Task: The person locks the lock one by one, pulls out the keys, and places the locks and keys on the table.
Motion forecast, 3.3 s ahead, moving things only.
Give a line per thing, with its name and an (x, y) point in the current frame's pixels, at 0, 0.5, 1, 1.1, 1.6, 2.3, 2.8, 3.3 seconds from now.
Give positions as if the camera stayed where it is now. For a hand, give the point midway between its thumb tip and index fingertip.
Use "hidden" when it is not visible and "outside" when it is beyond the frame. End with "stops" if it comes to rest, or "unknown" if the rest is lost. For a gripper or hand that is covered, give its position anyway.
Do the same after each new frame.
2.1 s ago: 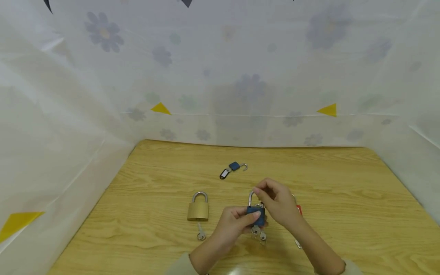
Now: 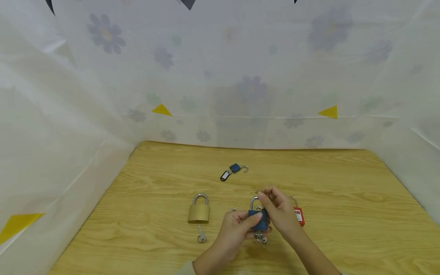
large blue padlock: (258, 219) (248, 208) (249, 209) (249, 209) (248, 209) (248, 209) (248, 208) (246, 204)
silver key on a ring: (258, 237) (251, 224) stops
left hand: (266, 215) (255, 203) (255, 204) (255, 204) (254, 203) (254, 203) (255, 202) (251, 199)
right hand: (261, 197) (256, 225) (251, 226) (251, 226) (251, 226) (251, 226) (252, 227) (254, 230)

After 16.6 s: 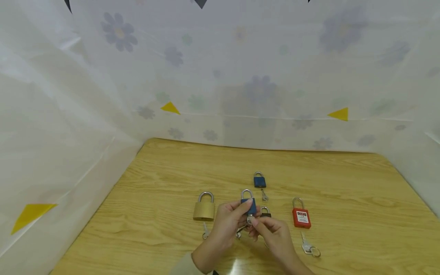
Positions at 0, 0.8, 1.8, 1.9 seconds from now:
small blue padlock: (249, 205) (248, 204) (238, 195) (228, 191)
key with black tag: (247, 222) (247, 223) (245, 220) (243, 213)
left hand: (256, 201) (254, 199) (243, 189) (237, 186)

